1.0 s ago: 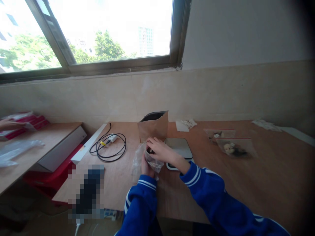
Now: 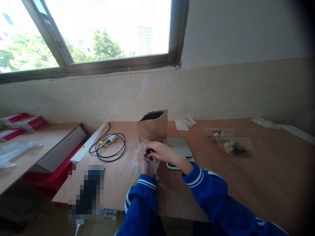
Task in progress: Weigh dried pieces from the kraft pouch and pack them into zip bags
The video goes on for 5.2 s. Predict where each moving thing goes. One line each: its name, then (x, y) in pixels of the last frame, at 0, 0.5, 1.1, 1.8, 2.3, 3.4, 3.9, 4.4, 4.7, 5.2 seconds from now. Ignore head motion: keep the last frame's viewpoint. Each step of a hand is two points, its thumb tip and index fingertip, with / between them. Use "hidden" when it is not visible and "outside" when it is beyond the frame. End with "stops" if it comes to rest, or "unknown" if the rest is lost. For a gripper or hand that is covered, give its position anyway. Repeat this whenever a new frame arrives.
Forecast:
clear zip bag with red seal: (151, 158) (150, 157) (150, 157) (151, 157) (151, 158) (150, 158) (150, 159) (164, 166) (164, 165) (176, 165)
handful of dark dried pieces: (149, 153) (161, 104) (160, 109) hidden hidden hidden hidden hidden hidden hidden
small dark dried pieces: hidden hidden hidden hidden (148, 159) (157, 113) hidden hidden hidden hidden
right hand: (150, 155)/(146, 154) (160, 106)/(156, 103) (158, 111)/(155, 105) (152, 126)/(146, 128) (151, 168)/(147, 161) (157, 112)/(154, 112) (162, 123)/(156, 121) (172, 145)/(166, 145) (175, 157)/(172, 150) (188, 166)/(188, 157)

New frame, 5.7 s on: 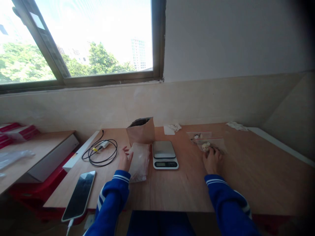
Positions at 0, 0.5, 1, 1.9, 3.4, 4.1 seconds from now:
clear zip bag with red seal: (139, 162) (137, 163) (134, 167) stops
clear zip bag with red seal: (211, 146) (209, 150) (179, 177) (164, 175) (171, 177) (147, 156)
handful of pale and dark dried pieces: (207, 146) (208, 150) (181, 177) (163, 169) (167, 177) (144, 157)
left hand: (134, 151)/(128, 147) (140, 166)/(141, 160) (173, 183)/(169, 172) (162, 178)/(168, 180) unknown
right hand: (206, 153)/(209, 148) (213, 153)/(212, 151) (184, 164)/(183, 167) (164, 180)/(166, 187) (184, 159)/(180, 169) (153, 158)/(150, 152)

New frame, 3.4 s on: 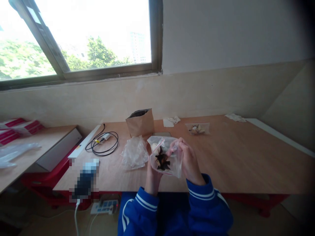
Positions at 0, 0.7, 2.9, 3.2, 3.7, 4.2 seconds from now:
clear zip bag with red seal: (165, 157) (145, 143) (138, 144) stops
handful of pale and dark dried pieces: (162, 158) (142, 144) (135, 112) (135, 115) hidden hidden
right hand: (178, 143)/(174, 152) (151, 145)/(147, 139) (133, 115)/(134, 110) (135, 118)/(134, 112) (141, 121)/(137, 117) (142, 149)/(137, 148)

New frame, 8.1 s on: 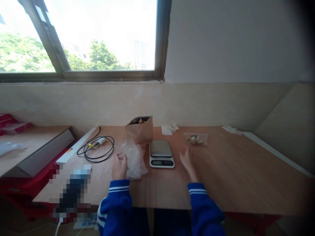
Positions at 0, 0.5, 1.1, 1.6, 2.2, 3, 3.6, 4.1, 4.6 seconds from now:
clear zip bag with red seal: (196, 140) (196, 140) (196, 142) (196, 141) (196, 140) (171, 172) (153, 167) (152, 166) (160, 173)
handful of pale dried slices: (194, 140) (194, 140) (195, 143) (195, 142) (194, 141) (173, 167) hidden hidden (159, 169)
left hand: (125, 155)/(122, 154) (130, 161)/(121, 156) (122, 161)/(118, 156) (123, 162)/(122, 158) (131, 162)/(130, 159) (158, 172)/(156, 160) (154, 165)/(151, 168) (154, 166)/(152, 172) (145, 164)/(143, 171)
right hand: (181, 151)/(183, 147) (188, 148)/(192, 142) (191, 147)/(196, 143) unknown

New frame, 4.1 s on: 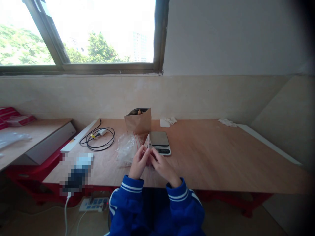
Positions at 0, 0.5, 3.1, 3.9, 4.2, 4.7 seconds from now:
clear zip bag with red seal: (148, 147) (155, 154) (148, 157) (134, 150) stops
handful of pale dried slices: hidden (154, 151) (157, 148) (158, 129) (146, 98) (141, 107)
left hand: (150, 150)/(149, 156) (143, 149)/(141, 156) unknown
right hand: (149, 154)/(146, 157) (166, 146)/(168, 155) (151, 153)/(154, 142) (159, 129)/(163, 123) (142, 103)/(145, 93) (138, 111)/(137, 103)

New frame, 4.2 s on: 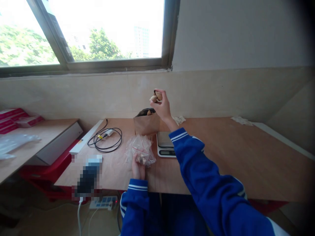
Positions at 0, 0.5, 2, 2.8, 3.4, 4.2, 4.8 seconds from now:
handful of pale dried slices: (156, 97) (150, 106) (154, 109) (151, 110) (148, 115) (145, 115) (146, 117)
right hand: (152, 102)/(155, 91) (147, 110)/(146, 102) (152, 110)/(153, 104) (147, 113)/(150, 106) (145, 117)/(143, 113) (145, 116)/(144, 113) (151, 112)/(148, 111)

